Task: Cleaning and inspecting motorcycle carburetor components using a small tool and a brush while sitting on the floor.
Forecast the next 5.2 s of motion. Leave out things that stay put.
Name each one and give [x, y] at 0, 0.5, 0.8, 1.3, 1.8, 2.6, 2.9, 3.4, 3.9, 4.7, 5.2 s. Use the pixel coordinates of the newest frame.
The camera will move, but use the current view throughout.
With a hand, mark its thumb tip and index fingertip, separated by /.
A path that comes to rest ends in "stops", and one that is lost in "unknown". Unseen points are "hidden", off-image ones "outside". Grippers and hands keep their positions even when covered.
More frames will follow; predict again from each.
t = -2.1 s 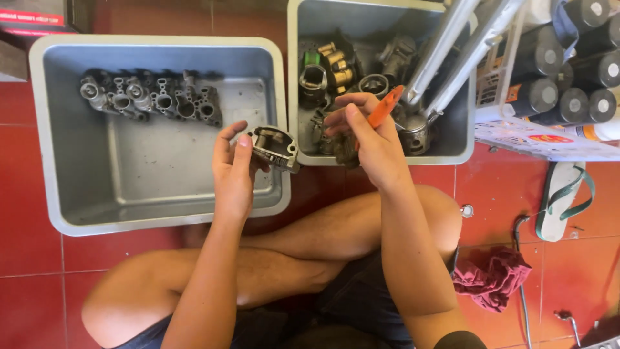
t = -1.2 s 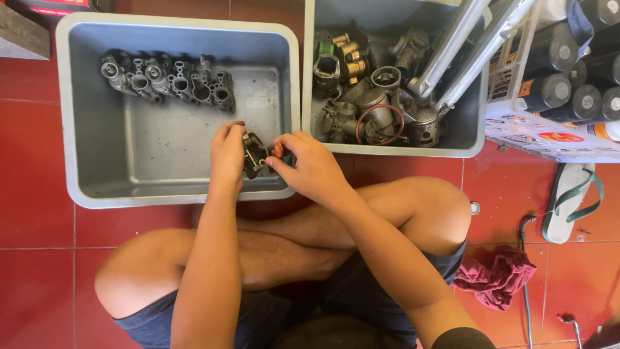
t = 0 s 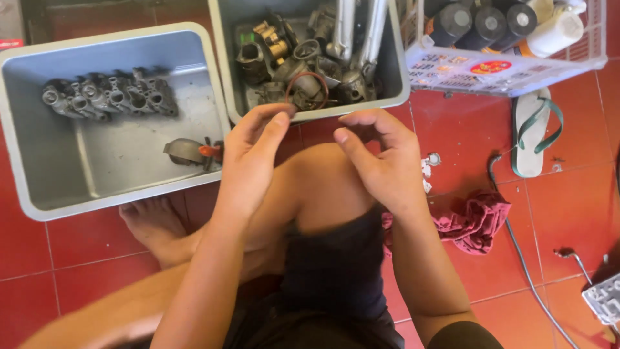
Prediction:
small dark metal carburetor part: [184, 151] [184, 151] [184, 151] [184, 151] [184, 151] [184, 151] [199, 163] [171, 143] [158, 132] [169, 138] [173, 145]
clear tester screwdriver with red cap: hidden hidden hidden [355, 136] [238, 152] [174, 121] [190, 106] [194, 109] [196, 110] [177, 118] [179, 114]
left hand: [285, 119]/[293, 108] [346, 131]/[367, 122] [332, 127]/[355, 121] [328, 122]/[353, 106] [192, 125]/[223, 105] [156, 121]/[174, 121] [192, 175]/[196, 150] [172, 134]/[165, 138] [137, 123]/[149, 120] [150, 125]/[161, 118] [158, 129]/[173, 123]
right hand: [338, 133]/[342, 119] [330, 192]/[327, 176] [309, 196]/[308, 186] [361, 146]/[367, 134] [237, 131]/[239, 118] [160, 128]/[161, 103] [179, 101]/[173, 108] [182, 111]/[187, 105] [192, 110]/[196, 105] [165, 121]/[168, 118] [158, 113]/[154, 106]

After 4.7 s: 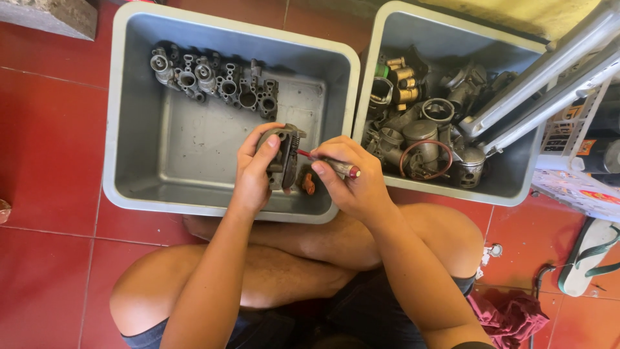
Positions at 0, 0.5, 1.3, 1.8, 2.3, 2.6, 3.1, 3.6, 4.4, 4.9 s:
small dark metal carburetor part: [284, 156] [286, 166] [290, 178] [288, 178] [278, 176] [275, 178] [267, 173] [280, 177] [279, 171] [276, 171]
orange-handled brush: [307, 182] [307, 182] [307, 182] [307, 182] [299, 187] [294, 190] [286, 194] [331, 185] [352, 177] [316, 167]
clear tester screwdriver with red cap: [327, 163] [333, 162] [316, 164] [308, 160] [258, 142] [235, 135] [231, 138] [246, 135] [276, 147] [248, 157]
left hand: [270, 136]/[278, 127] [277, 144]/[290, 138] [308, 179]/[304, 155] [311, 170]/[304, 151] [279, 154]/[284, 143] [255, 146]/[281, 139] [256, 149]/[268, 134] [264, 148]/[289, 144] [294, 152]/[279, 139] [275, 157]/[275, 133]
right hand: [316, 163]/[315, 156] [317, 157]/[303, 137] [297, 173]/[285, 149] [302, 182]/[298, 142] [310, 204]/[301, 172] [304, 190]/[303, 186] [300, 194]/[293, 189] [318, 199]/[320, 186] [333, 178]/[335, 186] [282, 188]/[293, 169]

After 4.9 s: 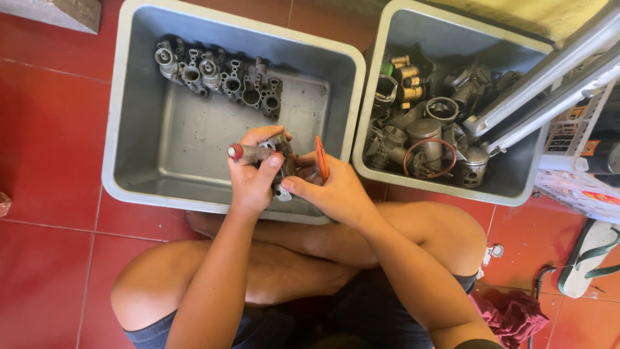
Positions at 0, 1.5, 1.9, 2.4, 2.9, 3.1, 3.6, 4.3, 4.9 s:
orange-handled brush: [321, 165] [375, 157] [345, 182] [354, 162] [356, 173] [347, 189] [347, 188] [349, 168] [352, 159]
clear tester screwdriver with red cap: [254, 153] [240, 131] [246, 129] [250, 133] [254, 132] [251, 131] [253, 131] [254, 132] [264, 136]
left hand: [281, 154]/[281, 130] [257, 141]/[295, 135] [261, 141]/[298, 137] [270, 142]/[302, 134] [273, 142]/[301, 134] [270, 141]/[299, 134] [273, 143]/[301, 136] [275, 142]/[301, 134] [285, 145]/[296, 133]
right hand: [287, 185]/[298, 166] [387, 133]/[353, 146] [304, 182]/[315, 175] [329, 153]/[334, 170] [326, 163]/[329, 177] [313, 188]/[328, 201] [310, 190]/[322, 201] [321, 161]/[331, 176] [329, 147]/[333, 171]

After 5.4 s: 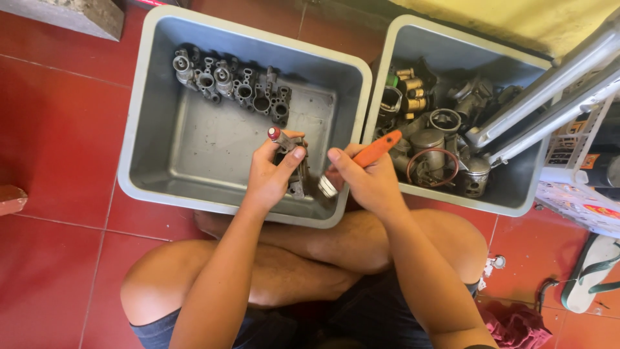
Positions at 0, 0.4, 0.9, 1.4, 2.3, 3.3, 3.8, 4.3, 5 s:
small dark metal carburetor part: [297, 172] [296, 169] [293, 161] [289, 158] [297, 178] [295, 178] [291, 172] stops
orange-handled brush: [356, 165] [364, 159] [359, 161] [332, 184] [359, 163] [370, 153] [358, 169] [349, 184] [362, 165]
clear tester screwdriver with red cap: [285, 142] [289, 142] [307, 147] [310, 150] [293, 150] [277, 141] [263, 134] [261, 134] [249, 131]
left hand: [303, 151]/[303, 138] [305, 148]/[304, 135] [315, 154]/[299, 133] [312, 155]/[291, 130] [309, 161]/[309, 148] [300, 157]/[312, 146] [289, 145]/[309, 136] [290, 147]/[311, 135] [267, 142]/[302, 130]
right hand: [332, 154]/[335, 172] [345, 142]/[341, 159] [337, 148]/[338, 167] [308, 179]/[325, 189] [334, 147]/[344, 172] [351, 137]/[347, 154] [340, 155]/[339, 172] [321, 185]/[334, 201] [345, 153]/[341, 163]

